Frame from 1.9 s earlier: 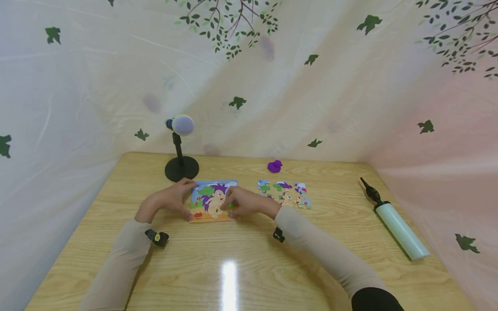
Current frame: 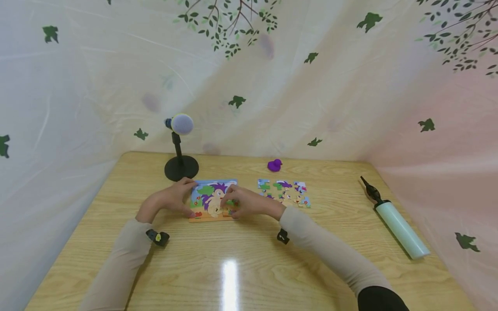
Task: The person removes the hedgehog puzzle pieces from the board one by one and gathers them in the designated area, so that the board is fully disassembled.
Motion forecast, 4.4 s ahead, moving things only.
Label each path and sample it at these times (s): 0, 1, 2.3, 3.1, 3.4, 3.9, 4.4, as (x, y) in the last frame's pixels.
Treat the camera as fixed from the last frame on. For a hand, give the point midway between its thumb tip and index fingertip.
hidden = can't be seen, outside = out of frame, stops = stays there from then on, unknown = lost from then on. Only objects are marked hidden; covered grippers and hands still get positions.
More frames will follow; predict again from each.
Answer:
corner puzzle piece with a purple-grey rock: (230, 209) (231, 210) (282, 211) (308, 212) (309, 213) stops
right hand: (227, 212) (229, 212) (278, 212) (303, 214) (305, 217) stops

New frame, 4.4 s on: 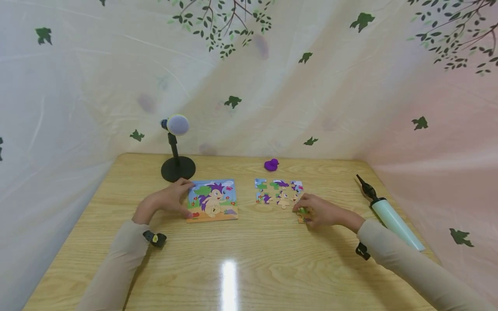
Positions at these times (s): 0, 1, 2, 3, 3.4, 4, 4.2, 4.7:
right hand: (301, 217) (300, 217) (247, 210) (211, 211) stops

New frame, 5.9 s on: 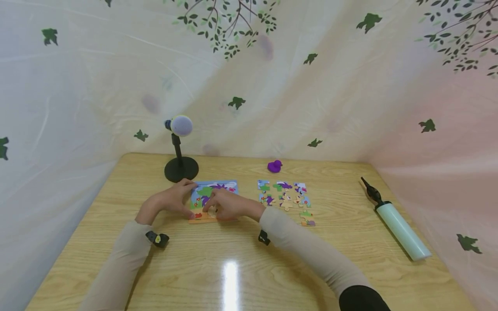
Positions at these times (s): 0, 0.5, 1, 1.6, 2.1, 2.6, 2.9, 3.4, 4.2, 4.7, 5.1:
edge puzzle piece with the hedgehog's belly and feet: (213, 213) (213, 213) (213, 214) (213, 214) (213, 214) (214, 214) (214, 214) (214, 214) (215, 214) (215, 214) (223, 212)

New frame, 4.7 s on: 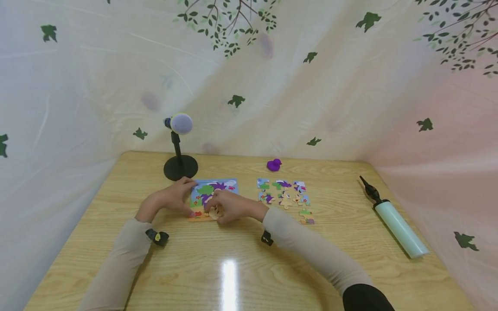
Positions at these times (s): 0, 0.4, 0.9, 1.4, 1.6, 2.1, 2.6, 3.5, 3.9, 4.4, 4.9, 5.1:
edge puzzle piece with the hedgehog's belly and feet: (215, 213) (223, 211) (251, 208) (274, 211) (279, 213) (287, 214) stops
right hand: (213, 216) (220, 216) (248, 211) (271, 214) (276, 215) (284, 217) (284, 219) (284, 220) (283, 220) (253, 212) (214, 210) (207, 211)

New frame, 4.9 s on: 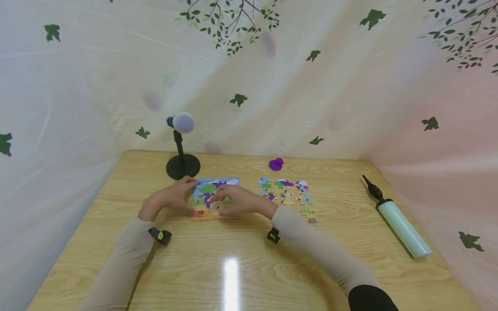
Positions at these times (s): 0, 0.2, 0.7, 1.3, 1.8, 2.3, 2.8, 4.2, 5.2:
corner puzzle piece with a red rock: (199, 211) (199, 211) (200, 211) (200, 210) (200, 210) (204, 208) (215, 205) (268, 213) hidden
right hand: (216, 209) (210, 211) (205, 212) (205, 211) (204, 212) (209, 209) (219, 207) (270, 216) unknown

